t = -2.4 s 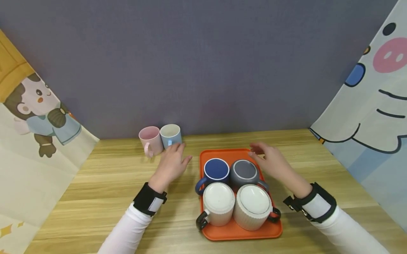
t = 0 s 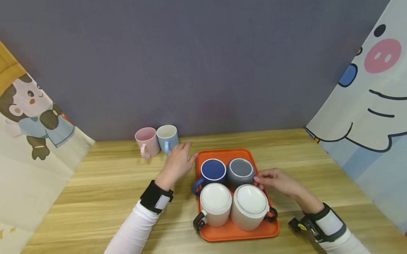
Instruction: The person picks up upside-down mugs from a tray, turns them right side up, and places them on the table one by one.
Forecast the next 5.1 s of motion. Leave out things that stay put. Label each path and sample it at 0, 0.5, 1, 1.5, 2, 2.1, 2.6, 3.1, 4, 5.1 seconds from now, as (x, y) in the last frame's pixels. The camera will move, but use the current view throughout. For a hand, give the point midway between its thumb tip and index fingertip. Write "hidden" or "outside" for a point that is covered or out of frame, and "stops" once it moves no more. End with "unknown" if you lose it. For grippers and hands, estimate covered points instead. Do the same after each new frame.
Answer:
gray mug with white interior: (241, 172) (242, 166) (242, 152) (239, 139) (236, 129) (236, 127) (234, 121) (229, 117) (222, 110) (219, 109)
left hand: (196, 149) (195, 147) (196, 142) (201, 140) (205, 136) (206, 135) (212, 131) (217, 129) (223, 133) (221, 127)
right hand: (258, 185) (261, 176) (261, 160) (258, 149) (255, 138) (256, 136) (254, 131) (250, 126) (245, 121) (235, 124)

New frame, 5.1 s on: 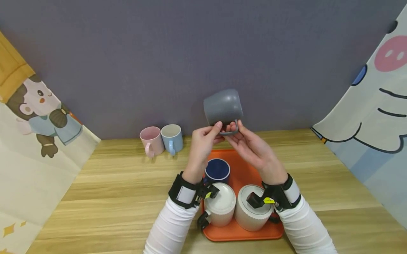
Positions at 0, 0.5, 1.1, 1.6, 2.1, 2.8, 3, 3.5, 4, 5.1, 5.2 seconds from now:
gray mug with white interior: (223, 107) (224, 107) (224, 106) (225, 106) (227, 107) (223, 106) (221, 105) (210, 106) (202, 109) (193, 119) (193, 120)
left hand: (225, 126) (222, 123) (219, 123) (219, 123) (221, 123) (216, 121) (214, 120) (207, 121) (201, 122) (194, 127) (194, 128)
right hand: (239, 123) (235, 125) (234, 126) (235, 127) (234, 129) (232, 132) (232, 134) (244, 128) (254, 125) (269, 142) (270, 143)

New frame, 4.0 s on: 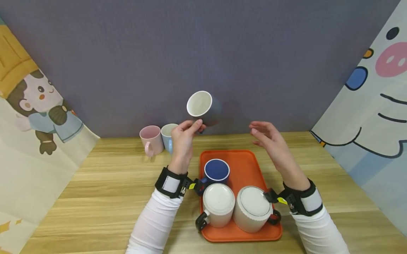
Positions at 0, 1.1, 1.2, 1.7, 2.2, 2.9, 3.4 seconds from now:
gray mug with white interior: (203, 109) (194, 119) (194, 120) (193, 124) (193, 126) (193, 131) (193, 133)
left hand: (202, 122) (195, 127) (194, 128) (195, 132) (195, 135) (195, 138) (196, 140)
right hand: (255, 126) (268, 143) (270, 144) (273, 151) (277, 156) (283, 160) (288, 162)

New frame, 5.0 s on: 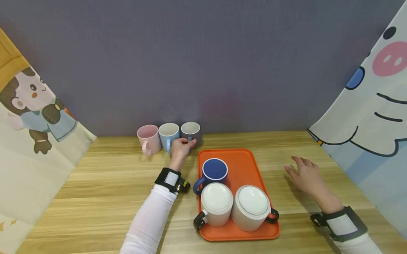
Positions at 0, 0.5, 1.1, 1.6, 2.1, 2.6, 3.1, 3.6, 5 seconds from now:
left hand: (195, 143) (191, 140) (194, 146) (198, 159) (206, 177) (205, 184) (202, 187) (203, 188) (203, 177)
right hand: (293, 163) (292, 163) (284, 159) (278, 158) (271, 158) (267, 157) (262, 156) (256, 153) (247, 147)

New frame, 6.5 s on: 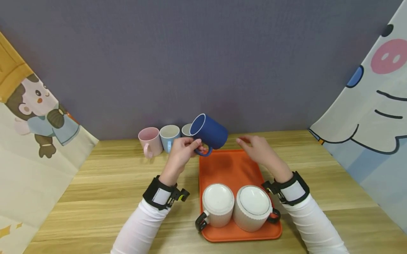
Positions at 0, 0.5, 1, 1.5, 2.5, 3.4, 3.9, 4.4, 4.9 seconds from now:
dark blue mug: (209, 131) (214, 124) (215, 118) (216, 114) (224, 108) stops
left hand: (203, 143) (208, 136) (210, 132) (212, 128) (221, 124) (226, 125) stops
right hand: (240, 140) (241, 137) (238, 136) (235, 136) (230, 131) (235, 125) (236, 124) (239, 122) (240, 122)

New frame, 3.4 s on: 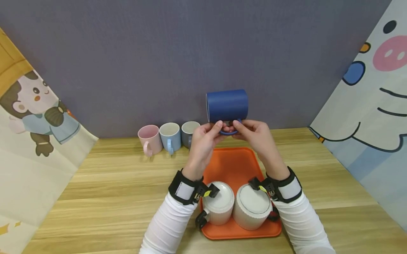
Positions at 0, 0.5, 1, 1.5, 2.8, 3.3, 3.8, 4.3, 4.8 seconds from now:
dark blue mug: (227, 106) (227, 106) (225, 106) (225, 107) (231, 103) (231, 107) (231, 109) (225, 116) (221, 121)
left hand: (226, 123) (226, 124) (226, 124) (227, 125) (215, 123) (203, 128) (198, 134) (193, 142) (186, 151)
right hand: (235, 123) (236, 122) (239, 120) (240, 120) (248, 116) (242, 118) (242, 118) (233, 122) (228, 125)

